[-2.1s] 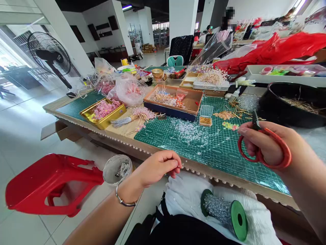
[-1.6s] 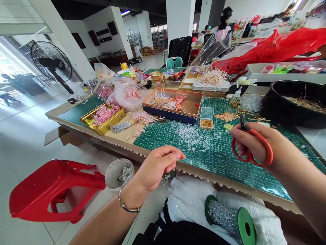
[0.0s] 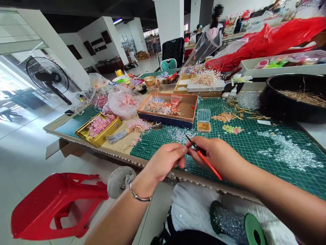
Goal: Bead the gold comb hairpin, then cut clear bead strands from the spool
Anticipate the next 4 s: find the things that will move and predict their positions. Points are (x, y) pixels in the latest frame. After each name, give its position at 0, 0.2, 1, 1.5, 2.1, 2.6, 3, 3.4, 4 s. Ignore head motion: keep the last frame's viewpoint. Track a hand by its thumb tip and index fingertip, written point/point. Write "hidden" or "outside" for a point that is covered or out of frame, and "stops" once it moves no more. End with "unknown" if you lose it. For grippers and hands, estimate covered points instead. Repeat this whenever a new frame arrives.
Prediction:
red-handled scissors: (203, 157) (226, 176) (215, 182) (209, 185) (201, 164) (198, 155) (198, 155) (197, 156) (196, 155)
clear bead strand: (187, 150) (198, 173) (185, 202) (185, 163) (182, 144) (181, 141) stops
left hand: (188, 147)/(188, 159) (188, 165)/(197, 177) (180, 193)/(186, 201) (183, 157)/(190, 161) (181, 140)/(187, 143) (180, 136)/(185, 141) (180, 135)/(185, 138) (180, 135)/(185, 138) (181, 136)/(185, 140)
right hand: (190, 150)/(190, 150) (205, 167)/(208, 170) unknown

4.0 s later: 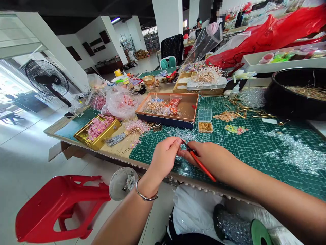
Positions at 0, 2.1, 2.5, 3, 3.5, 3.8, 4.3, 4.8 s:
red-handled scissors: (197, 160) (279, 169) (217, 211) (205, 185) (192, 150) (211, 186) outside (292, 188)
clear bead strand: (181, 144) (179, 200) (176, 177) (181, 172) (177, 144) (192, 173) (193, 219) (190, 196)
left hand: (180, 140)/(186, 144) (177, 198)/(177, 200) (178, 160)/(177, 164) (182, 158)/(182, 161) (178, 140)/(177, 143) (194, 174)/(192, 177) (191, 217)/(191, 217) (184, 195)/(190, 194)
right hand: (181, 152)/(192, 157) (252, 159)/(259, 163) (190, 196)/(199, 193) (184, 173)/(196, 179) (178, 147)/(190, 149) (197, 173)/(200, 175) (290, 183)/(297, 190) (254, 176)/(256, 175)

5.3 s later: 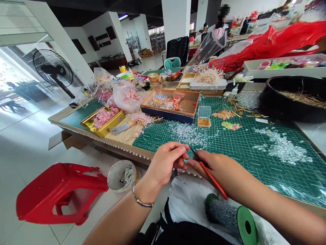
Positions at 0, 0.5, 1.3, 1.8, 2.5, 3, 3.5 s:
red-handled scissors: (207, 171) (198, 150) (253, 153) (307, 158) (210, 170) (202, 152) (234, 176)
clear bead strand: (186, 159) (182, 141) (203, 182) (193, 188) (184, 153) (184, 143) (189, 164)
left hand: (186, 148)/(189, 149) (183, 137)/(185, 137) (199, 179)/(203, 179) (192, 187)/(192, 188) (184, 145)/(183, 149) (185, 136)/(183, 140) (179, 140)/(178, 142)
right hand: (190, 162)/(202, 168) (184, 145)/(194, 150) (225, 142)/(228, 147) (272, 144)/(269, 148) (191, 161)/(202, 164) (186, 146)/(198, 150) (211, 169)/(211, 158)

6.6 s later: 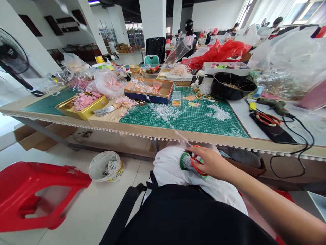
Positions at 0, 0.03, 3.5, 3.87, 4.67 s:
red-handled scissors: (197, 161) (195, 159) (191, 94) (188, 94) (175, 113)
green spool of clear beads: (193, 165) (192, 165) (186, 153) stops
clear bead strand: (176, 131) (177, 129) (166, 113) (160, 109) (164, 105)
right hand: (195, 160)/(190, 151) (194, 158)/(190, 150) (183, 93)/(185, 99) (181, 91)/(183, 97) (165, 111)/(171, 116)

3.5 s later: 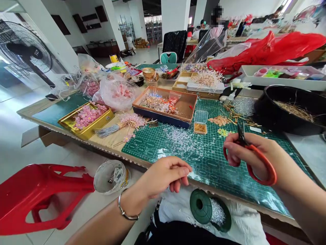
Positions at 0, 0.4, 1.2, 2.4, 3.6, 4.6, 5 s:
red-handled scissors: (248, 153) (233, 137) (204, 167) (201, 155) (247, 153) (205, 174) (205, 167)
clear bead strand: (191, 174) (181, 155) (186, 148) (182, 145) (180, 173) (185, 159) (184, 152)
left hand: (190, 170)/(192, 175) (180, 151)/(180, 156) (183, 138)/(191, 141) (183, 138)/(183, 142) (176, 167)/(178, 173) (186, 152)/(188, 158) (183, 146)/(185, 152)
right hand: (229, 145)/(230, 154) (219, 130)/(220, 137) (188, 159)/(196, 166) (183, 147)/(193, 154) (229, 139)/(228, 150) (188, 164)/(199, 170) (187, 159)/(197, 164)

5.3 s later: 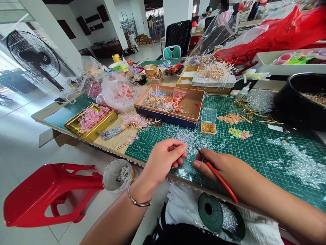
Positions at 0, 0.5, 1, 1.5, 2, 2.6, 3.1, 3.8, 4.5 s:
red-handled scissors: (214, 172) (209, 168) (205, 151) (308, 177) (286, 174) (210, 173) (209, 162) (273, 167) (236, 216)
clear bead strand: (186, 152) (188, 156) (187, 145) (197, 191) (189, 174) (191, 154) (192, 153) (191, 185) (194, 188)
left hand: (186, 146)/(187, 148) (189, 147)/(189, 149) (185, 140)/(185, 141) (194, 187)/(195, 188) (188, 172)/(188, 178) (192, 147)/(192, 153) (195, 151)/(191, 157) (187, 185)/(189, 189) (193, 173)/(192, 176)
right hand: (194, 163)/(203, 168) (189, 159)/(199, 165) (188, 145)/(193, 148) (265, 156)/(270, 166) (253, 164)/(254, 171) (193, 159)/(205, 164) (195, 155)/(194, 152) (246, 151)/(247, 155) (204, 198)/(218, 199)

